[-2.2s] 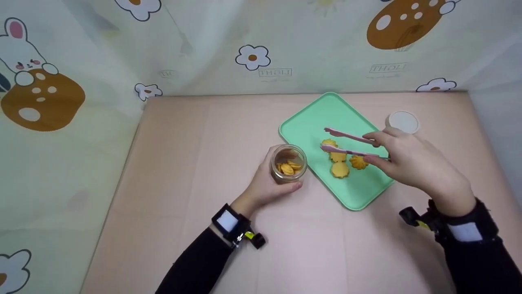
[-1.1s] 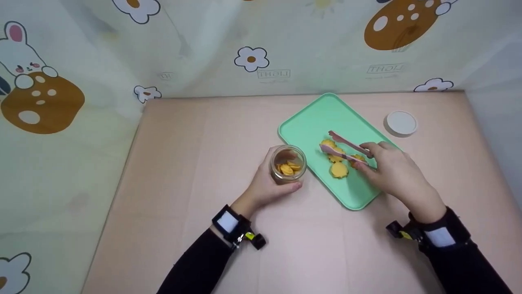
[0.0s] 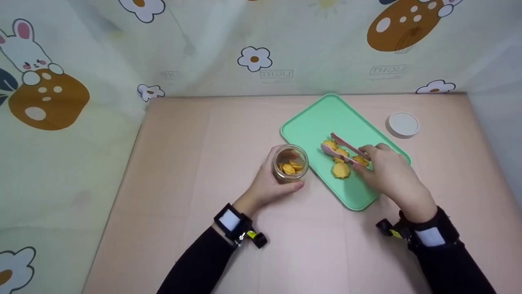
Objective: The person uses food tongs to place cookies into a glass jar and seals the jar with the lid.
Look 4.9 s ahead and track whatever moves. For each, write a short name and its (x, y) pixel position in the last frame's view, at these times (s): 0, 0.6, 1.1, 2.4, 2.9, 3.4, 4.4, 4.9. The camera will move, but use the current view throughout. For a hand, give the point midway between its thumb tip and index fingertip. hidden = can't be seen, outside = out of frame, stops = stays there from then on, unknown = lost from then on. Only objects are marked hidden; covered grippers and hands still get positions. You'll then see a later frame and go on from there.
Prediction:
pink-tipped food tongs: (367, 162) (366, 161) (367, 160) (378, 150) (338, 166) (334, 170) (373, 157) (395, 165)
yellow scalloped cookie: (329, 147) (328, 146) (329, 145) (326, 128) (287, 147) (293, 162) stops
right hand: (353, 161) (353, 160) (354, 160) (360, 153) (323, 169) (319, 171) (353, 158) (378, 163)

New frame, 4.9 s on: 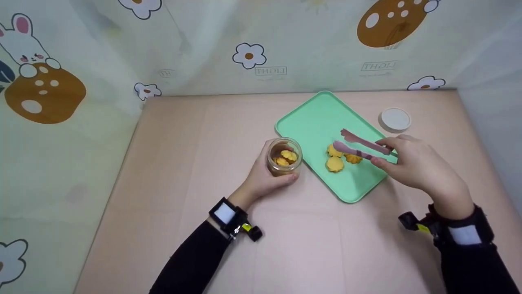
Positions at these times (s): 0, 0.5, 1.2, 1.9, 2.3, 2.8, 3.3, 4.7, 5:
pink-tipped food tongs: (387, 156) (380, 159) (378, 161) (377, 160) (377, 159) (361, 149) (331, 161) (357, 148) (372, 150)
yellow scalloped cookie: (335, 150) (335, 150) (334, 152) (334, 153) (334, 150) (311, 127) (284, 148) (279, 153) (279, 153)
right hand: (370, 155) (366, 159) (364, 162) (363, 165) (362, 162) (346, 150) (322, 165) (345, 151) (358, 152)

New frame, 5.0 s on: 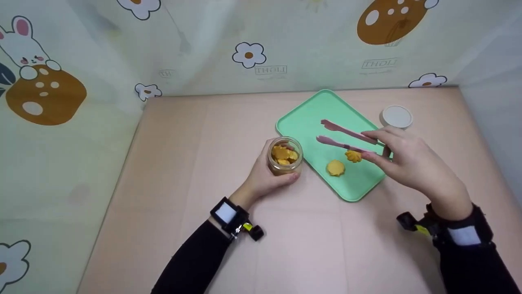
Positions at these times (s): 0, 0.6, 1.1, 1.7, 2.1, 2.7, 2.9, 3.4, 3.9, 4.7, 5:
pink-tipped food tongs: (373, 148) (387, 161) (386, 169) (383, 170) (383, 169) (384, 147) (379, 145) (343, 155) (333, 161) (335, 162) (339, 159)
yellow scalloped cookie: (335, 168) (335, 168) (335, 168) (333, 170) (333, 169) (326, 138) (320, 131) (290, 137) (280, 150) stops
right hand: (359, 151) (370, 166) (369, 173) (369, 176) (367, 175) (367, 153) (363, 149) (334, 157) (321, 164) (323, 166) (328, 162)

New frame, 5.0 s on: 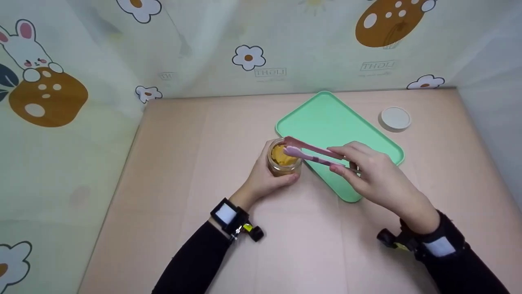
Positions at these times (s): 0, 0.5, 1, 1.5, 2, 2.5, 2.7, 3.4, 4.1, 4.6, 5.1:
pink-tipped food tongs: (338, 160) (375, 147) (401, 158) (399, 162) (398, 163) (397, 163) (397, 161) (396, 160) (392, 158) (393, 155) (379, 162)
golden swirl cookie: (353, 156) (353, 156) (353, 156) (353, 156) (353, 155) (353, 154) (352, 154) (349, 151) (345, 150) (331, 153) (331, 153)
right hand: (327, 163) (359, 149) (385, 159) (385, 163) (384, 164) (383, 163) (382, 163) (380, 164) (376, 161) (375, 157) (363, 165)

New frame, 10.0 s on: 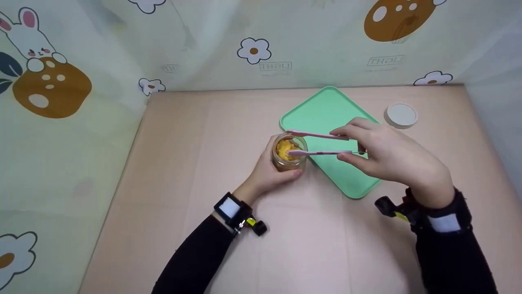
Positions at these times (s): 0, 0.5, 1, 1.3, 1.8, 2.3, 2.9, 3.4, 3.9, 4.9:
pink-tipped food tongs: (352, 145) (366, 130) (374, 146) stops
white round jar lid: (401, 115) (401, 115) (401, 115) (401, 115) (401, 112) (404, 110) (343, 115) (291, 146) stops
right hand: (333, 151) (352, 130) (361, 145) (368, 136) (391, 108) (393, 108) (331, 116) (280, 151) stops

